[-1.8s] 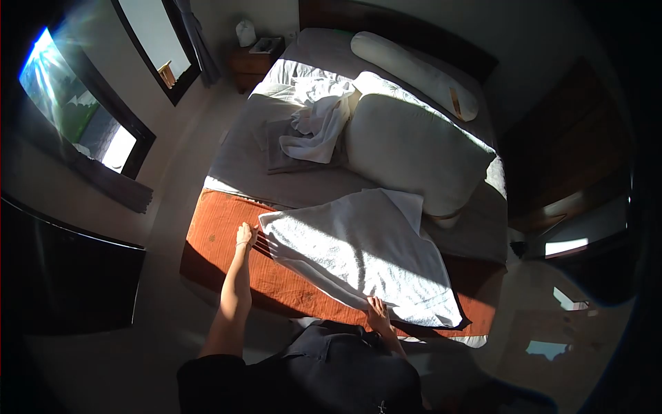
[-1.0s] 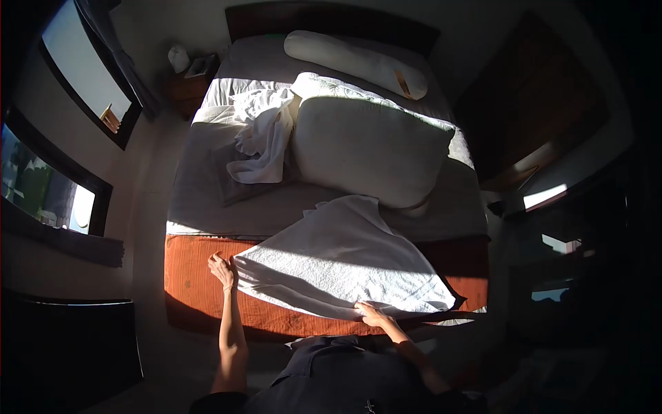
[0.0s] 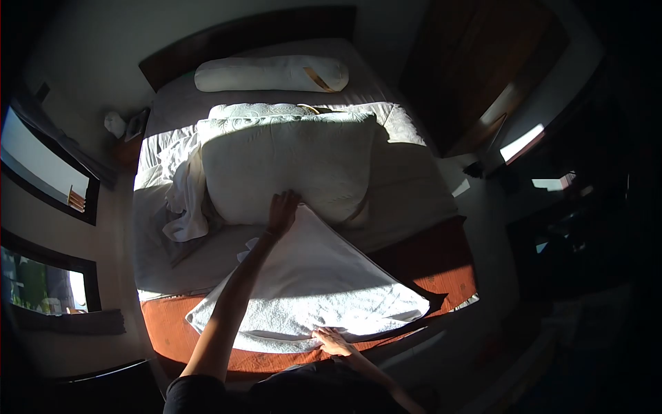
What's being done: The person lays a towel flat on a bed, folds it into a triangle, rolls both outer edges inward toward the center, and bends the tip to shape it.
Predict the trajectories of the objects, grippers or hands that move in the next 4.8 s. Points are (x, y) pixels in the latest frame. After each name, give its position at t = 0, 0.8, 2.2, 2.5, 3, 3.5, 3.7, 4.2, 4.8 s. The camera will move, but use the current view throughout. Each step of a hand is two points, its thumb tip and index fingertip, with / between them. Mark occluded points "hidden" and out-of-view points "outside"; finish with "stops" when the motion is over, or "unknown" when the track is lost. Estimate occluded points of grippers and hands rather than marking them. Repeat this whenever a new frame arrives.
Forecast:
large white towel: (308, 285) (303, 291) (302, 296) (300, 303) (288, 302) (275, 300) (280, 299) (286, 313) (303, 315)
left hand: (299, 206)/(299, 199) (305, 358)/(303, 340) (303, 339)/(304, 330) (303, 338)/(304, 328) (259, 338)/(259, 329) (186, 317)/(184, 324) (195, 314)/(192, 321) (188, 338)/(185, 347) (316, 365)/(316, 357)
right hand: (322, 346)/(313, 335) (321, 344)/(313, 333) (409, 317)/(410, 308) (386, 324)/(391, 311) (327, 338)/(319, 329) (322, 341)/(315, 331) (323, 336)/(319, 328) (327, 357)/(326, 346) (336, 350)/(331, 341)

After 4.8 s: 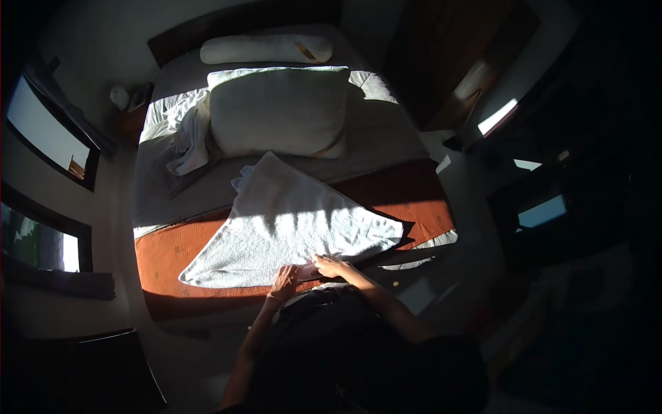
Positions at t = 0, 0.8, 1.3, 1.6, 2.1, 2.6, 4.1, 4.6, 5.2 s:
large white towel: (288, 228) (295, 225) (295, 227) (297, 226) (285, 228) (279, 227) (284, 214) (286, 208) (281, 205)
left hand: (299, 278)/(300, 269) (295, 272)/(299, 263) (295, 273)/(299, 264) (297, 270)/(300, 265) (295, 268)/(295, 259) (277, 272)/(268, 255) (282, 250)/(286, 239) (283, 244)/(280, 231) (267, 248)/(261, 228)
right hand: (320, 270)/(314, 262) (397, 225)/(409, 223) (398, 220)/(409, 214) (345, 263)/(340, 248) (337, 261)/(335, 245) (320, 256)/(313, 249) (317, 248)/(310, 238) (315, 241)/(310, 226) (316, 225)/(308, 221)

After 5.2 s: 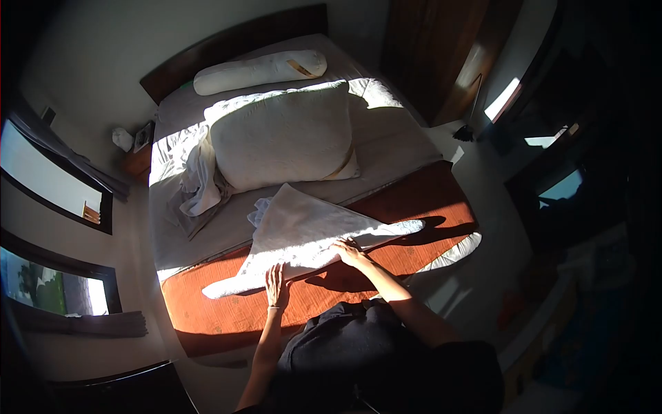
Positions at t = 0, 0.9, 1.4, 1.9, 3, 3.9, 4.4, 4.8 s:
large white towel: (300, 236) (307, 228) (305, 228) (326, 271) (321, 267) (316, 257) (312, 255) (313, 249)
left hand: (292, 281)/(284, 263) (304, 264)/(294, 244) (277, 259)/(276, 246) (302, 308)/(300, 294) (323, 299)/(317, 279) (316, 281)/(319, 258) (311, 280)/(317, 262) (308, 262)/(312, 248)
right hand: (338, 251)/(330, 247) (354, 240)/(348, 228) (353, 233)/(346, 225) (382, 270)/(372, 261) (380, 275)/(369, 253) (341, 278)/(329, 255) (339, 259)/(326, 244) (335, 261)/(326, 242)

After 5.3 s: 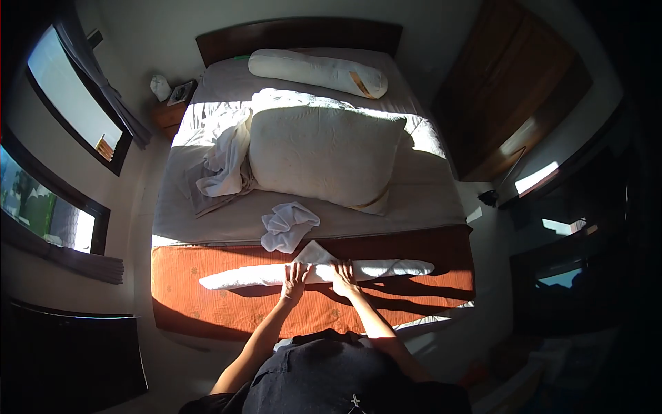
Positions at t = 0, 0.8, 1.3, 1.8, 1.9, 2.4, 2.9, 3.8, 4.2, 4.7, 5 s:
large white towel: (317, 270) (320, 266) (305, 248) (251, 266) (262, 286) (275, 316) (275, 314) (264, 316) (261, 304) stops
left hand: (302, 281)/(310, 265) (313, 253)/(304, 249) (270, 232)/(269, 231) (191, 273)/(187, 266) (229, 293)/(226, 289) (253, 325)/(259, 318) (261, 329)/(258, 328) (229, 294)/(226, 296) (232, 276)/(220, 277) (264, 323)/(247, 316) (287, 349)/(268, 343)
right hand: (336, 278)/(333, 260) (347, 263)/(346, 261) (321, 254)/(319, 250) (268, 289)/(267, 279) (280, 303)/(277, 295) (341, 309)/(329, 308) (351, 315)/(347, 308) (356, 322)/(353, 319) (345, 330)/(342, 326) (351, 328)/(342, 325) (356, 329)/(351, 328)

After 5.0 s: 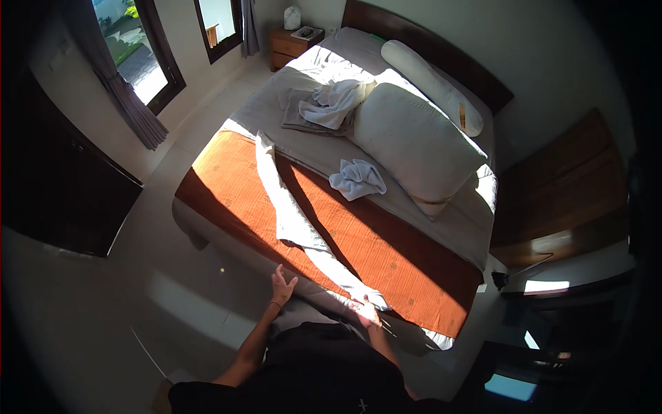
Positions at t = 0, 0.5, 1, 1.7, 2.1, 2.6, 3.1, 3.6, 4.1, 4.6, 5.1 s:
large white towel: (298, 228) (304, 234) (311, 248) (313, 250) (316, 253) (315, 253) (314, 251) (313, 249) (313, 250) (314, 251) (309, 245)
left hand: (295, 279)/(281, 264) (368, 305)/(371, 287) (366, 311)/(362, 303) (366, 316)/(366, 305) (374, 325)/(365, 321) (362, 315)/(362, 314) (357, 314)/(363, 313) (356, 312)/(357, 310) (360, 312)/(355, 312) (347, 304)/(348, 313) (345, 311)/(344, 313)
right hand: (363, 297)/(359, 294) (376, 309)/(375, 301) (362, 315)/(363, 292) (372, 310)/(368, 306) (376, 317)/(374, 313) (370, 319)/(373, 312) (373, 318)/(370, 311) (372, 313)/(368, 307) (364, 313)/(365, 302) (368, 321)/(363, 311) (361, 312)/(353, 303)

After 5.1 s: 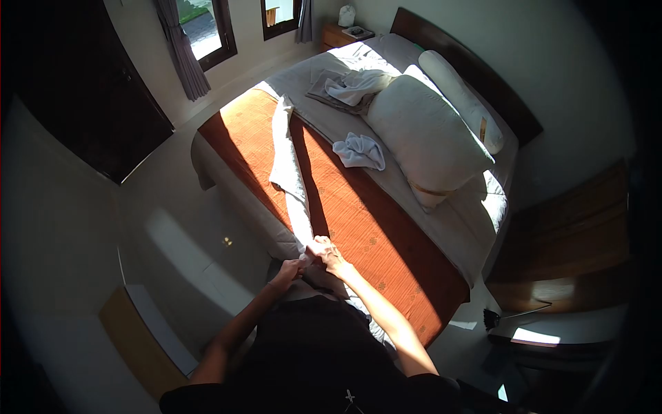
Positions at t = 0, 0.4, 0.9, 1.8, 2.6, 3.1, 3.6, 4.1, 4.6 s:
left hand: (305, 258)/(304, 262) (310, 258)/(303, 248) (304, 246)/(301, 245) (300, 235)/(297, 246) (305, 236)/(300, 224) (300, 235)/(299, 233) (313, 234)/(320, 222) (283, 193)/(280, 198) (269, 199)/(276, 203)
right hand: (320, 265)/(314, 251) (315, 254)/(310, 243) (312, 251)/(310, 238) (307, 245)/(303, 230) (314, 235)/(310, 218) (311, 239)/(312, 219) (320, 238)/(326, 218) (316, 237)/(324, 216) (325, 234)/(332, 215)

